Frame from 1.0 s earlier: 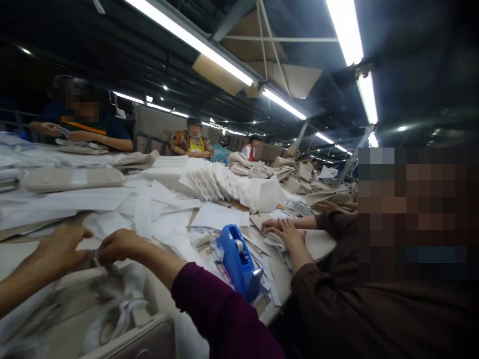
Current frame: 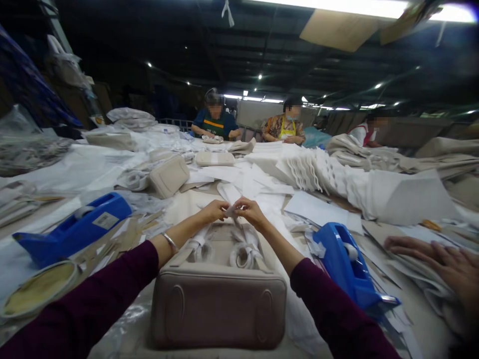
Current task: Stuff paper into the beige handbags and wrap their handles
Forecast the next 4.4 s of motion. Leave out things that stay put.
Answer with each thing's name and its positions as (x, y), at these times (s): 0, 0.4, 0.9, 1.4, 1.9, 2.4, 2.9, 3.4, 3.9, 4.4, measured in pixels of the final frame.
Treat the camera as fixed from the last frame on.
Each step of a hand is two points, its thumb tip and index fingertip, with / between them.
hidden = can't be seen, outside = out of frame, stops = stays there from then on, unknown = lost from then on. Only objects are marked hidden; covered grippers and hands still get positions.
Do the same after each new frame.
beige handbag with wrapped handles: (220, 286) (218, 283) (219, 286) (223, 286) (223, 289) (222, 288) (220, 286) (227, 290) (222, 298) (202, 297)
left hand: (229, 217)/(232, 215) (235, 215)/(233, 215) (235, 215)/(233, 217) (229, 223)/(232, 222) (233, 222)/(231, 220) (235, 220)/(239, 220) (237, 220)/(239, 220) (174, 231)/(178, 225) (173, 280)/(183, 267) (164, 279)/(168, 263)
right hand: (236, 213)/(233, 211) (233, 215)/(234, 216) (237, 212)/(235, 214) (249, 216)/(249, 217) (249, 227)/(246, 230) (254, 217)/(254, 217) (258, 212)/(262, 214) (268, 242)/(268, 235) (277, 272)/(265, 263) (262, 262)/(265, 250)

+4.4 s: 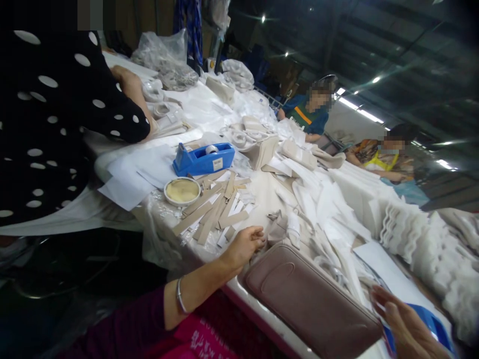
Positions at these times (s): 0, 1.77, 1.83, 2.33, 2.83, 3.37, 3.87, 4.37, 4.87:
beige handbag with wrapped handles: (308, 284) (345, 290) (353, 292) (404, 355) stops
white foam sheet: hidden hidden hidden (351, 198) (366, 147) outside outside outside outside
left hand: (268, 243)/(267, 230) (292, 242)/(281, 227) (289, 240)/(278, 225) (267, 217)/(259, 213) unknown
right hand: (382, 302)/(373, 287) (329, 293)/(327, 275) (349, 299)/(342, 287) (324, 200)/(314, 194) (389, 177)/(387, 167) outside outside unknown

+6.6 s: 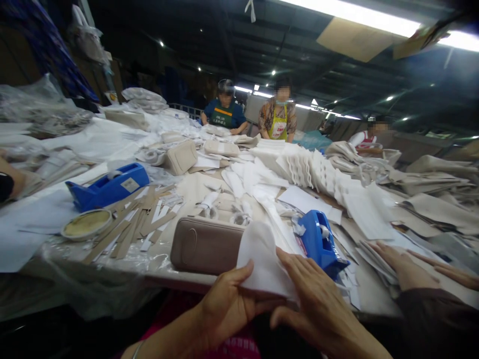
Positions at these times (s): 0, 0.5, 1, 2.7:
beige handbag with wrapped handles: (211, 236) (211, 236) (222, 238) (221, 238)
white foam sheet: (263, 261) (302, 232) (291, 224) (269, 220)
left hand: (256, 260)/(277, 263) (253, 222)/(260, 220) (247, 207)/(243, 211) (210, 193)/(206, 192)
right hand: (273, 305)/(277, 253) (295, 218)/(291, 218) (276, 209)/(272, 208) (279, 214)/(279, 210)

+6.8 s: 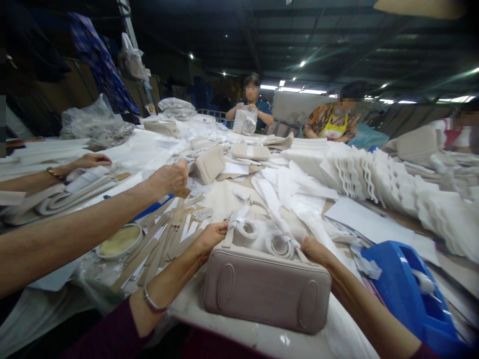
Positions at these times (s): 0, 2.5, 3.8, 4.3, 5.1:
beige handbag with wrapped handles: (266, 272) (267, 274) (267, 283) (267, 286) (243, 299)
left hand: (239, 244)/(241, 231) (231, 232)/(236, 230) (224, 252)/(233, 249) (219, 239)/(232, 248) (219, 247)/(223, 255)
right hand: (291, 249)/(285, 243) (311, 240)/(311, 226) (308, 285)/(297, 282) (318, 306)/(298, 277) (261, 285)/(264, 242)

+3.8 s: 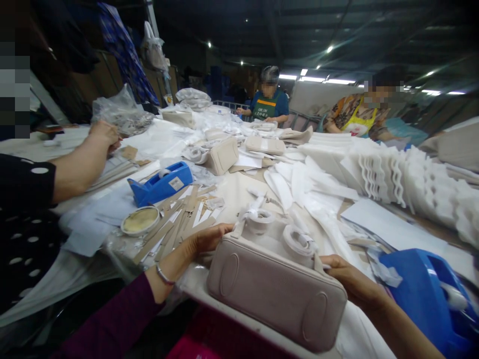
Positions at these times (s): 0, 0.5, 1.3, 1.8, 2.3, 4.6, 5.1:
beige handbag with wrapped handles: (275, 274) (275, 276) (251, 285) (243, 274) (240, 271) (275, 267) (281, 274)
left hand: (234, 239)/(242, 238) (230, 227)/(242, 237) (230, 235)/(233, 243) (201, 231)/(210, 241) (222, 267)/(225, 242) (230, 248)/(224, 232) unknown
right hand: (318, 281)/(306, 277) (327, 303)/(307, 273) (270, 274)/(275, 235) (247, 267)/(250, 249) (247, 265)/(247, 248) (339, 320)/(323, 310) (329, 302)/(315, 293)

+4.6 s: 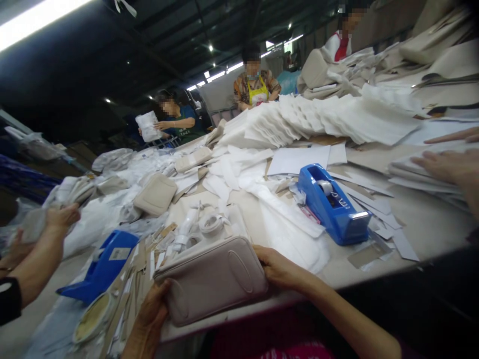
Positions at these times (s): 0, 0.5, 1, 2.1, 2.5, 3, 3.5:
beige handbag with wrapped handles: (211, 265) (209, 270) (199, 277) (208, 271) (213, 266) (211, 269) (208, 271)
right hand: (256, 269)/(242, 272) (249, 261)/(241, 262) (216, 251)/(228, 222) (223, 247)/(212, 233) (205, 268)/(193, 262) (204, 268)/(193, 270) (205, 268)/(195, 266)

